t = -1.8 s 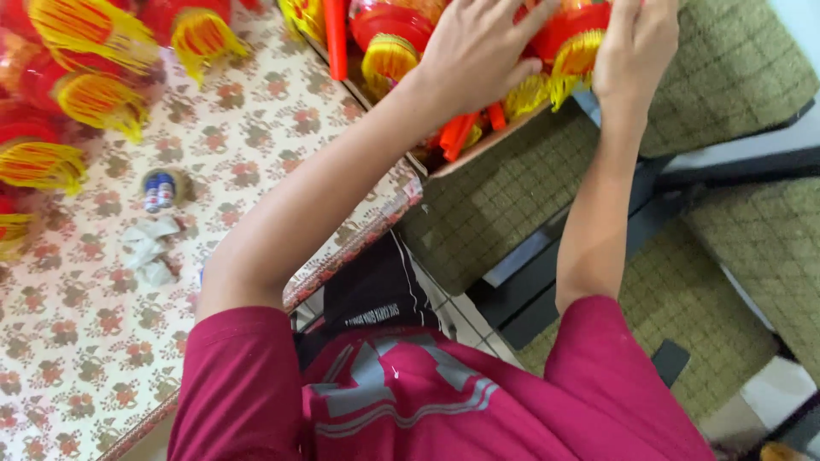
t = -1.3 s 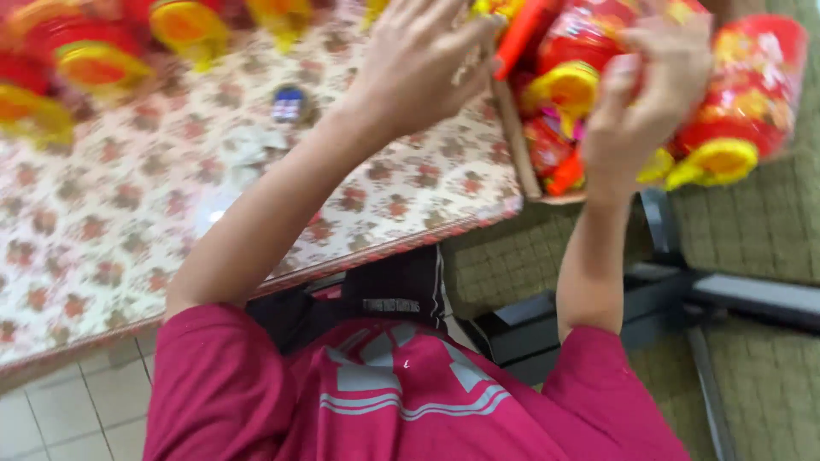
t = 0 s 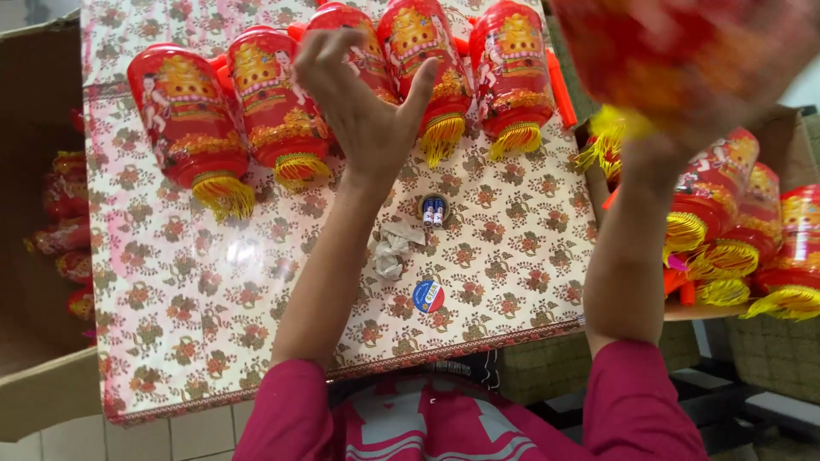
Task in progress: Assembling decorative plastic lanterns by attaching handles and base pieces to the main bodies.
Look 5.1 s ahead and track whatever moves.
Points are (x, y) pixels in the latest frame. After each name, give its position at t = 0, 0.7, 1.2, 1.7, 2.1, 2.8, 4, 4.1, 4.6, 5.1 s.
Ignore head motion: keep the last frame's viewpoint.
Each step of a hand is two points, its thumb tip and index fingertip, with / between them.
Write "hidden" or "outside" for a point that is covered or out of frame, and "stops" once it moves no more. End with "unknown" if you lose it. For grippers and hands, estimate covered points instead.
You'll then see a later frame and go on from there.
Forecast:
red plastic lantern with yellow tassel: (673, 54) (535, 193) (523, 252) (498, 261) stops
orange-red tube handle: hidden (338, 209) (357, 263) (347, 262) (354, 267) (339, 303) (344, 291) (350, 287) (360, 292) (354, 287)
orange-red handle cap on cord: hidden (363, 219) (364, 289) (357, 287) (362, 299) (345, 332) (346, 317) (346, 313) (346, 323) (349, 317)
left hand: (434, 60)/(361, 36) (354, 223)/(352, 197) (360, 273)/(354, 257) (358, 269)/(347, 251) (362, 275)/(365, 266) (359, 315)/(355, 294) (356, 307)/(348, 272) (363, 301)/(350, 273) (362, 305)/(357, 284) (356, 292)/(356, 272)
right hand: (670, 77)/(777, 19) (685, 182)/(651, 138) (560, 224)/(537, 203) (398, 242)/(390, 220) (365, 283)/(375, 260) (361, 314)/(368, 286) (368, 285)/(367, 288) (363, 295)/(368, 284) (366, 294)/(369, 289) (367, 283)/(367, 280)

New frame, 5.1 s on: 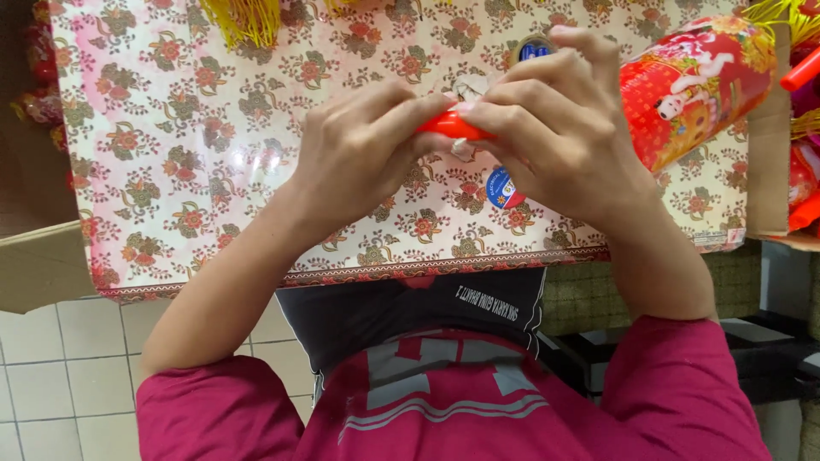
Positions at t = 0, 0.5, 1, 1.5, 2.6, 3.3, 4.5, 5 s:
orange-red tube handle: (442, 124) (381, 71) (383, 82) (408, 101) (429, 120) (430, 124) (376, 84) (406, 85)
orange-red handle cap on cord: (479, 125) (447, 173) (417, 163) (417, 163) (417, 163) (417, 163) (413, 163) (477, 93)
blue and white battery: (527, 53) (527, 53) (527, 53) (512, 37) (458, 117) hidden hidden hidden
blue and white battery: (541, 51) (541, 51) (541, 51) (541, 51) (541, 51) hidden (411, 63) (439, 77)
left hand: (447, 132)/(447, 103) (376, 74)/(396, 76) (399, 96)/(402, 65) (427, 114)/(421, 84) (440, 130)/(437, 106) (438, 133)/(440, 108) (401, 86)/(401, 45) (420, 99)/(423, 56)
right hand: (464, 121)/(468, 112) (439, 173)/(442, 156) (504, 116)/(515, 93) (516, 52)/(511, 56) (457, 135)/(461, 117) (523, 63)/(522, 60) (401, 180)/(421, 138) (478, 102)/(471, 68)

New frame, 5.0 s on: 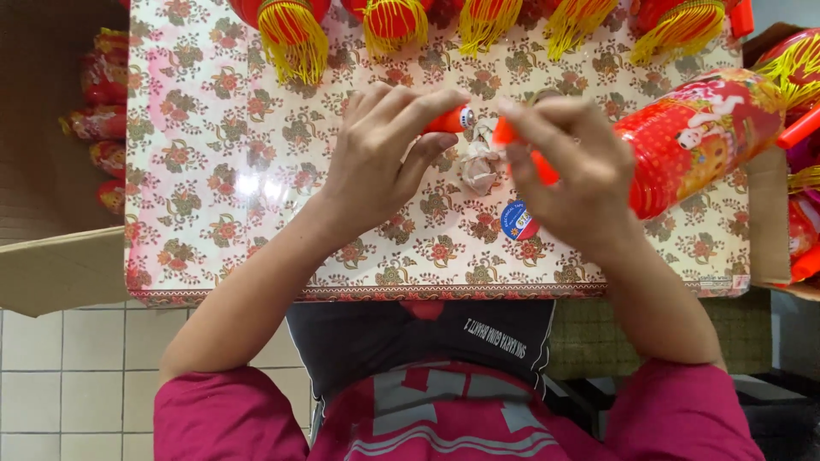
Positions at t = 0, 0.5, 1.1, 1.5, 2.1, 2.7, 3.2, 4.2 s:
orange-red tube handle: (442, 120) (468, 150) (455, 158) (470, 151) (477, 145) (479, 137) (462, 137) (467, 137)
orange-red handle cap on cord: (505, 131) (491, 150) (496, 158) (509, 149) (529, 143) (518, 135) (518, 137) (509, 142)
left hand: (453, 133)/(460, 98) (457, 156)/(473, 136) (471, 173)/(475, 143) (474, 178)/(475, 132) (458, 154)/(455, 134) (460, 138)/(466, 120) (461, 150)/(448, 112) (469, 146)/(452, 120)
right hand: (503, 139)/(500, 110) (492, 159)/(497, 154) (492, 163)/(494, 144) (495, 155)/(498, 133) (515, 158)/(517, 137) (502, 152)/(510, 127) (514, 151)/(526, 129) (502, 154)/(516, 130)

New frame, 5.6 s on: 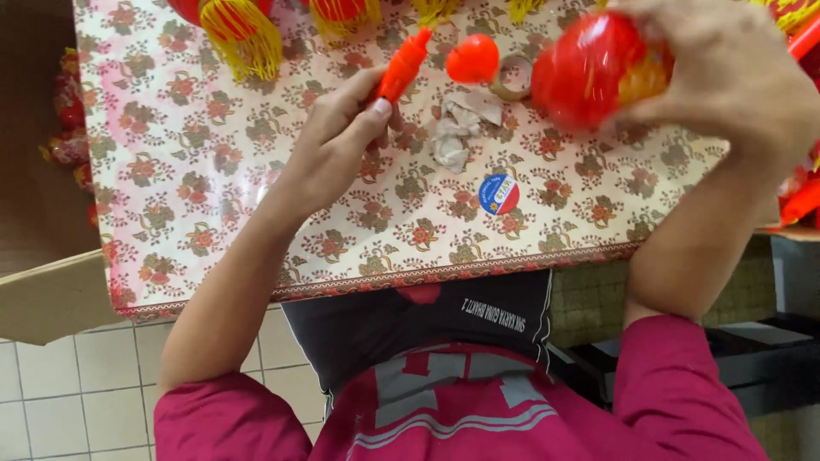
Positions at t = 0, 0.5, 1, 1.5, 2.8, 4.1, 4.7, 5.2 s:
red plastic lantern with yellow tassel: (609, 70) (515, 100) (512, 98) hidden (614, 37) stops
orange-red tube handle: (397, 77) (359, 70) (352, 72) (382, 98) (411, 144) (405, 143) (401, 145) (386, 179)
orange-red handle cap on cord: (418, 44) (369, 18) (359, 27) (417, 83) (434, 141) (437, 135) (434, 136) (426, 163)
left hand: (384, 105)/(409, 74) (360, 83)/(379, 55) (347, 72)/(379, 65) (392, 107)/(390, 66) (412, 137)/(406, 121) (424, 153)/(410, 124) (421, 153)/(414, 126) (406, 152)/(419, 178)
right hand: (604, 131)/(639, 23) (605, 65)/(571, 59) (573, 86)/(556, 37) unknown

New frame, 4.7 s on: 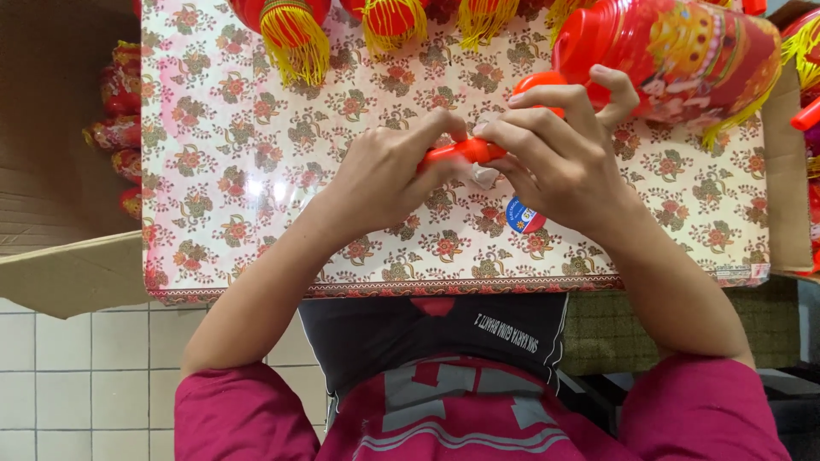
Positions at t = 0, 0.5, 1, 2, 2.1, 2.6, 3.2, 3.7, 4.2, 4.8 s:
orange-red tube handle: (445, 156) (427, 187) (407, 152) (463, 170) (466, 166) (447, 123) (453, 134) (388, 126) (400, 98) (398, 104)
orange-red handle cap on cord: (479, 150) (471, 175) (493, 118) (452, 64) stops
blue and white battery: hidden hidden (449, 112) (481, 174) (488, 167) (550, 96) stops
left hand: (463, 165)/(458, 139) (450, 163)/(458, 189) (430, 115)/(462, 103) (472, 175)/(472, 179) (469, 171)/(476, 170) (450, 127)/(455, 129) (458, 138)/(469, 121) (464, 132)/(459, 148) (426, 101)/(402, 82) (426, 109)/(400, 90)
right hand: (477, 143)/(483, 131) (467, 163)/(476, 160) (489, 124)/(509, 105) (474, 182)/(481, 160) (489, 168)/(498, 152) (547, 89)/(560, 95) (495, 108)/(505, 93) (472, 158)/(459, 134) (554, 69)/(574, 71) (536, 92)/(562, 99)

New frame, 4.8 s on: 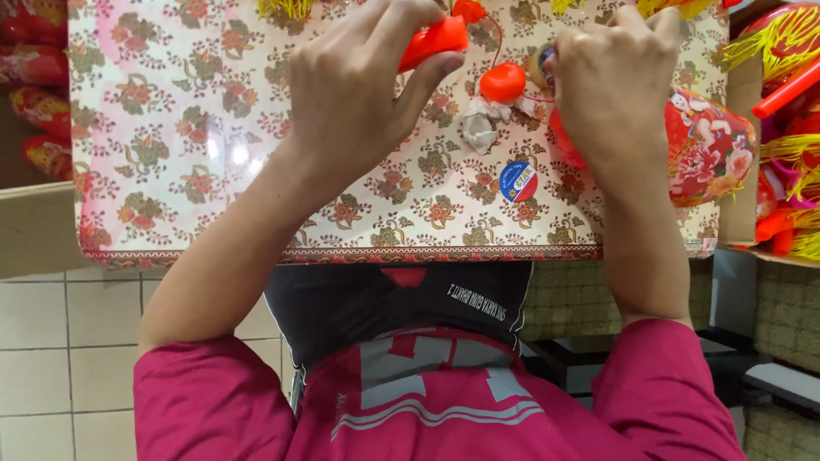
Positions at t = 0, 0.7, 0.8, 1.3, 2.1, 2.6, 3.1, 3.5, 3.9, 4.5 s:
orange-red tube handle: (432, 42) (438, 48) (440, 62) (436, 37) (454, 71) (450, 54) (467, 56) (469, 56) (473, 53) (478, 48)
orange-red handle cap on cord: (469, 10) (459, 7) (462, 10) (480, 32) (493, 67) (511, 52) (516, 54) (523, 56) (535, 49) (538, 45)
left hand: (464, 51)/(435, 26) (451, 68)/(437, 37) (454, 85)/(441, 40) (450, 59)/(440, 7) (476, 92)/(459, 45) (473, 67)/(432, 46) (467, 58)/(436, 53) (467, 65)/(455, 36) (472, 64)/(459, 28) (472, 68)/(467, 15)
right hand: (544, 56)/(570, 65) (470, 51)/outside (472, 39)/outside (480, 40)/(488, 8) (491, 75)/(485, 44) (507, 58)/(504, 33) (509, 55)/(511, 28) (512, 56)/(512, 35) (520, 53)/(522, 31) (519, 48)/(524, 23)

